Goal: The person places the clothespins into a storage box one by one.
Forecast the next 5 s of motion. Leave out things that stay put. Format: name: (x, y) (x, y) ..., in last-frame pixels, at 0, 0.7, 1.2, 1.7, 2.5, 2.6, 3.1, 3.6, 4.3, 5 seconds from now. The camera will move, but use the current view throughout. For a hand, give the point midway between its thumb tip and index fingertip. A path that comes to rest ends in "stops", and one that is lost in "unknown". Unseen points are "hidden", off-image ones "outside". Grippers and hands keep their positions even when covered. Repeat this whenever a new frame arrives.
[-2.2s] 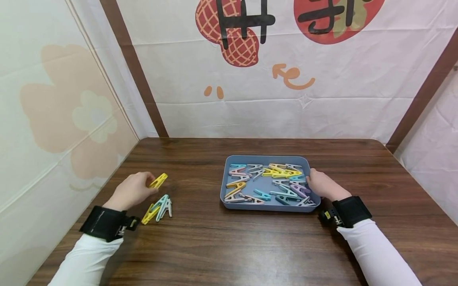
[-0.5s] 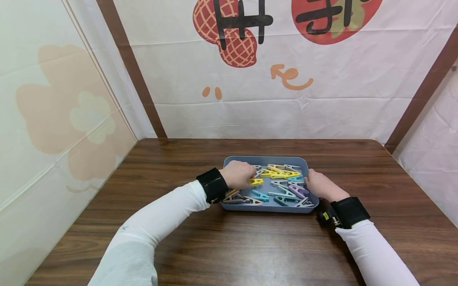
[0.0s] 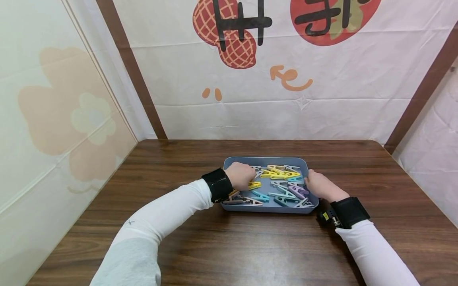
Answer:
yellow clothespin: (148, 216) (148, 216) (148, 216) (148, 216) (145, 216) (145, 215) (141, 215) (138, 214) (163, 187) (217, 169)
left hand: (240, 184) (238, 181) (200, 173) (150, 198) (142, 213) (141, 213) (140, 212) (136, 212) (159, 188) (212, 171)

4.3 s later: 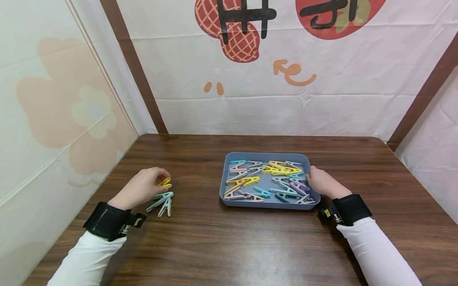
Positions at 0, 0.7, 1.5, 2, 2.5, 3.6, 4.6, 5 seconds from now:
yellow clothespin: (165, 183) (218, 165) (262, 178) (265, 180) (266, 184) (257, 186) stops
left hand: (160, 183) (213, 167) (255, 178) (259, 179) (258, 184) (233, 167) (151, 185) (150, 202)

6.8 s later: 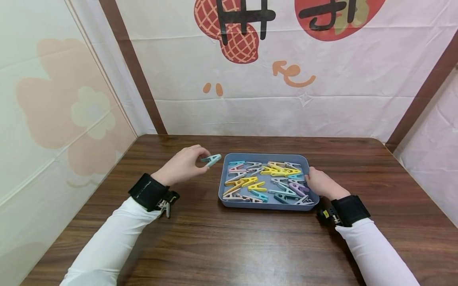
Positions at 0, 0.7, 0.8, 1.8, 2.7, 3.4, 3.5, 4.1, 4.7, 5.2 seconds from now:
mint green clothespin: (212, 160) (252, 167) (258, 170) (270, 178) stops
left hand: (201, 164) (242, 170) (246, 172) (256, 176) (260, 178) (259, 173) (257, 170) (217, 166) (164, 181) (158, 205)

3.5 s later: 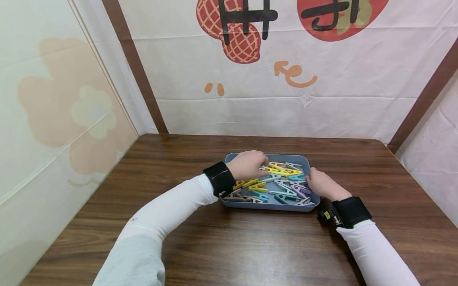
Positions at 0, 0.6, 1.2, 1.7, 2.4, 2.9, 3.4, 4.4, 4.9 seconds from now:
pale whitish clothespin: (166, 208) (166, 208) (166, 208) (166, 206) (164, 204) (177, 186) (218, 174) (279, 181) (281, 185)
left hand: (258, 171) (218, 166) (166, 181) (159, 204) (155, 210) (167, 190) (208, 176) (260, 182) (263, 185)

